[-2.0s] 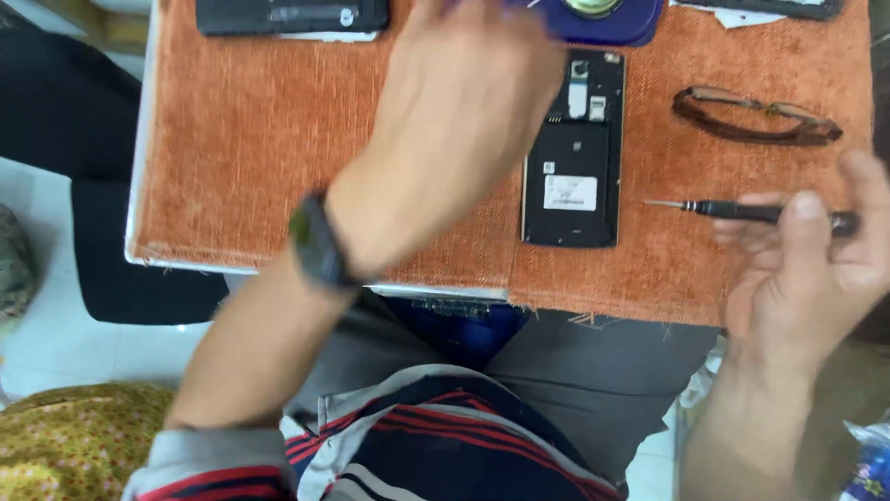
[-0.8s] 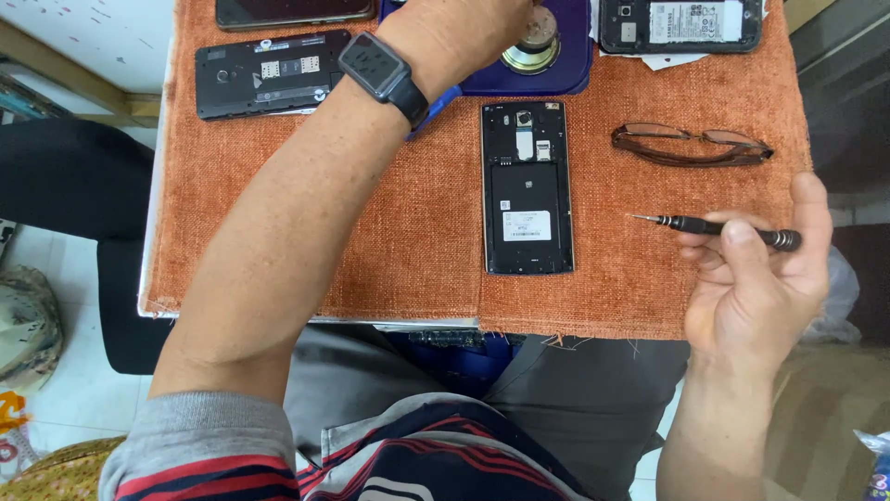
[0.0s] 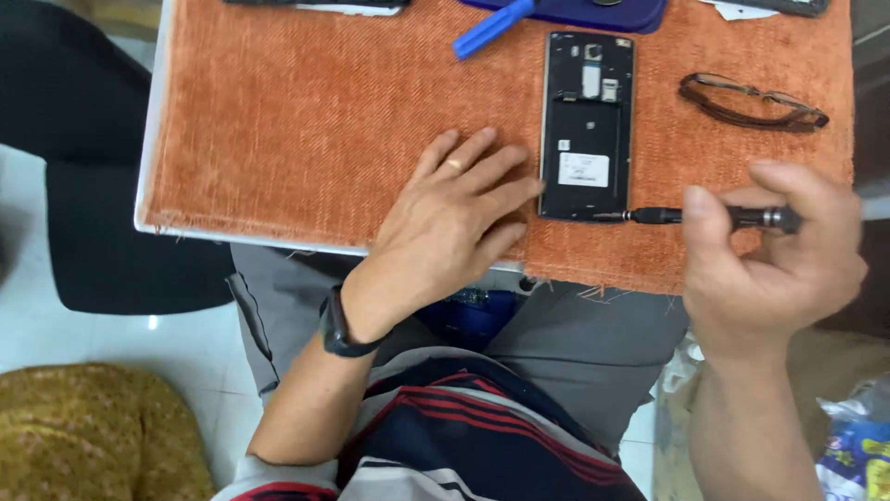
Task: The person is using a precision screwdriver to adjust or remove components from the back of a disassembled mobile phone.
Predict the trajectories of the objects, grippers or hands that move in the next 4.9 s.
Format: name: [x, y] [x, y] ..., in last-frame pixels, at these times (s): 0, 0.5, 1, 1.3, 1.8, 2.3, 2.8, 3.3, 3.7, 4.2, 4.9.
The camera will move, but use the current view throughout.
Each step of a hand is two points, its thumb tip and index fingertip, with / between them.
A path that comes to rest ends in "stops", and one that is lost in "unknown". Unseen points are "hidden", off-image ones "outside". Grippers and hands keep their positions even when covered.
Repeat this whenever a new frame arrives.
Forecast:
black precision screwdriver: [695, 216] [667, 215] [652, 210] [654, 208] [643, 206] [642, 205] [638, 208] [625, 207] [627, 208] [627, 205] [630, 213]
right hand: [707, 178]/[766, 172] [671, 176]/[720, 165] [628, 197]/[634, 175] [641, 178]/[669, 186] [636, 213]/[631, 163] [631, 196]/[638, 169] [623, 185]/[626, 168] [610, 205]/[594, 154] [624, 189]/[607, 156] [613, 199]/[603, 151] [625, 204]/[617, 188]

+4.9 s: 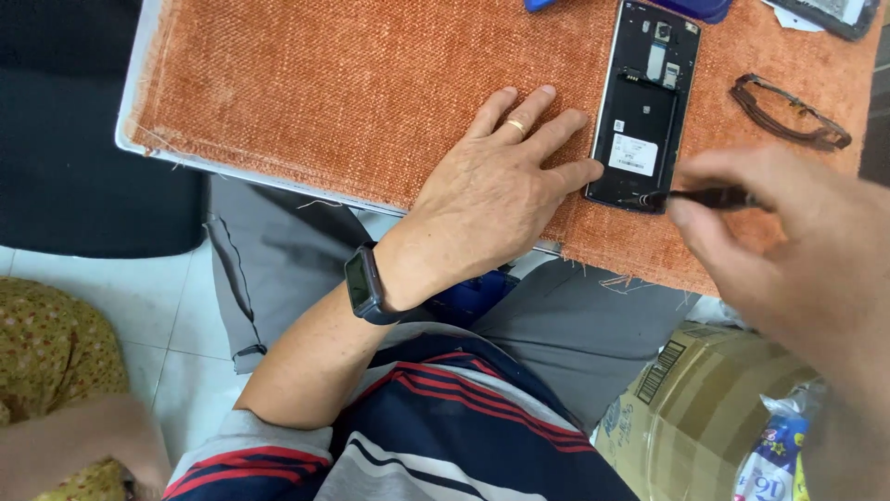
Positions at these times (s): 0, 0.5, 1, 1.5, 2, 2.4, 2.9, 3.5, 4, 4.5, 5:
black precision screwdriver: [695, 199] [706, 193] [722, 185] [724, 176] [714, 191] [702, 188] [701, 197] [702, 199] [702, 194] [704, 194] [700, 200]
left hand: [561, 201]/[598, 169] [592, 217]/[609, 207] [660, 258]/[686, 257] [585, 179]/[630, 172] [591, 169]/[657, 161] [564, 159]/[614, 150] [566, 156]/[617, 151] [569, 147]/[617, 153] stops
right hand: [691, 190]/[686, 172] [703, 186]/[706, 137] [707, 182]/[694, 133] [691, 177]/[708, 118] [682, 188]/[680, 130] [680, 183]/[694, 115] [696, 199]/[676, 146] [701, 189]/[688, 125] [707, 184]/[702, 124] [697, 178]/[698, 124] [698, 194]/[681, 134]

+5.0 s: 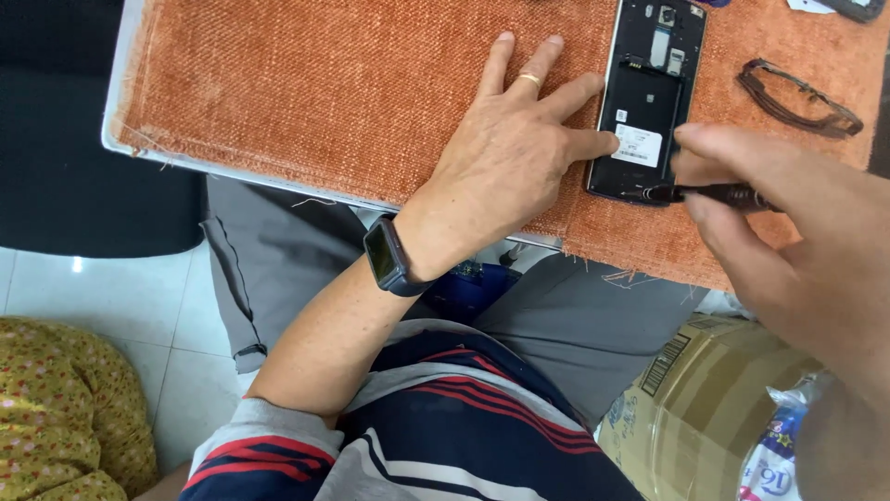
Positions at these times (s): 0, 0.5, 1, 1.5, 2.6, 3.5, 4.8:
right hand: [702, 188]/[684, 126] [711, 172]/[700, 103] [692, 172]/[712, 111] [702, 177]/[714, 113] [707, 177]/[721, 114] [695, 183]/[711, 122] [719, 187]/[733, 94]

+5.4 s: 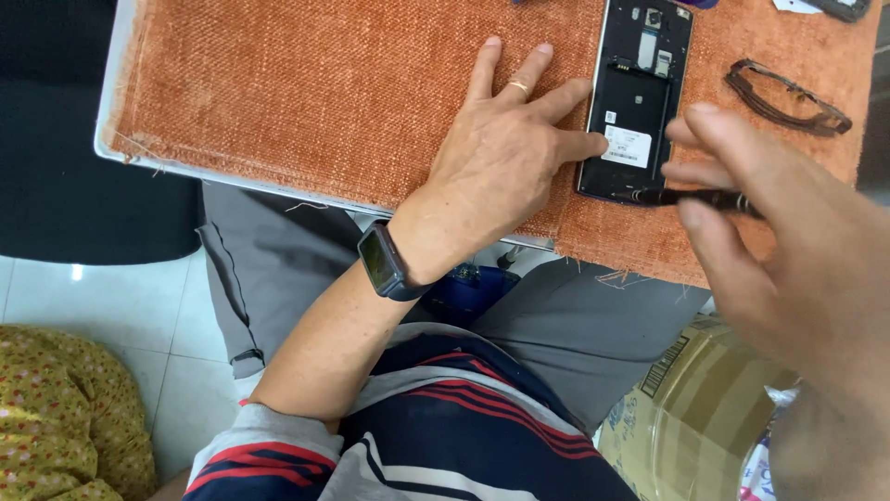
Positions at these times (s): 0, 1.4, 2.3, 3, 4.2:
right hand: [691, 190]/[700, 109] [692, 188]/[694, 131] [694, 170]/[710, 123] [690, 171]/[706, 121] [682, 182]/[687, 118]

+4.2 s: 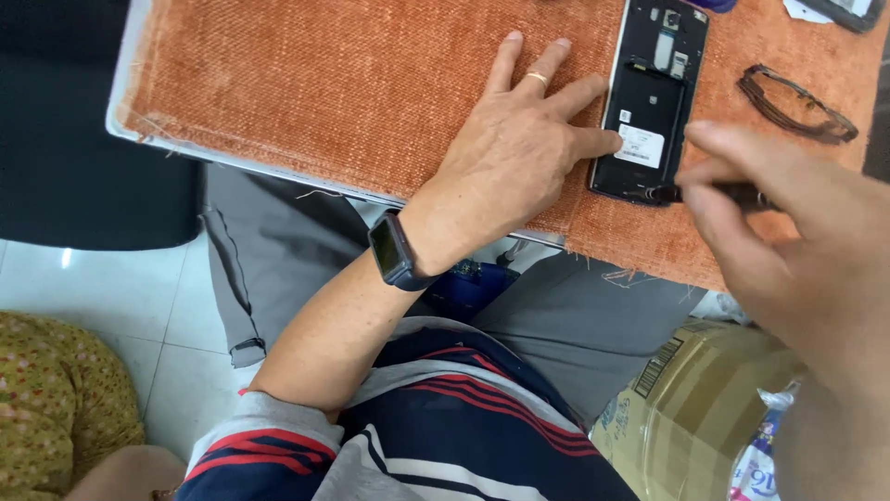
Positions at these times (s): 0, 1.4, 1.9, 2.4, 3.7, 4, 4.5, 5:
right hand: [700, 181]/[709, 116] [698, 186]/[726, 116] [699, 182]/[722, 131] [693, 191]/[708, 123] [699, 173]/[708, 129] [700, 181]/[718, 113] [698, 184]/[697, 137] [706, 189]/[691, 136]

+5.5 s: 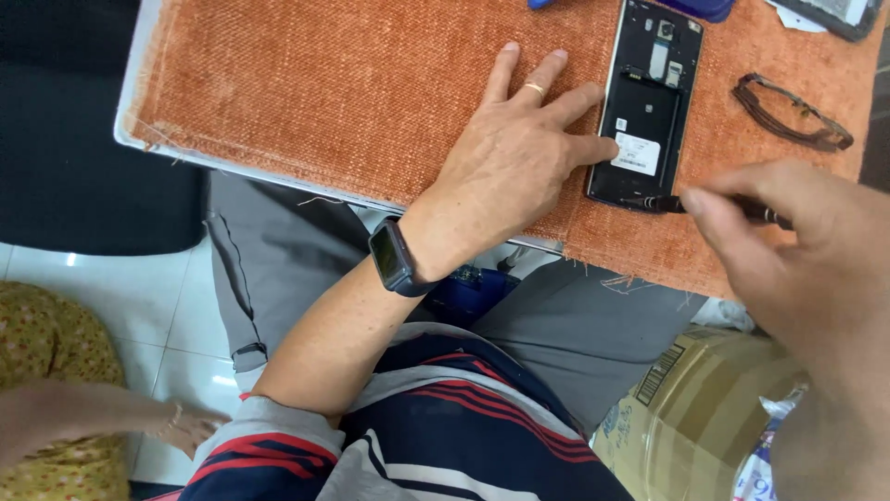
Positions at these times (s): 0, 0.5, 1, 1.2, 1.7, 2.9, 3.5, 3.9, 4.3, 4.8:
right hand: [690, 193]/[699, 188] [684, 194]/[687, 150] [692, 209]/[695, 134] [693, 194]/[699, 144] [691, 197]/[685, 149] [686, 201]/[722, 106] [692, 180]/[728, 105] [688, 179]/[709, 107] [691, 197]/[694, 120] [689, 189]/[697, 161]

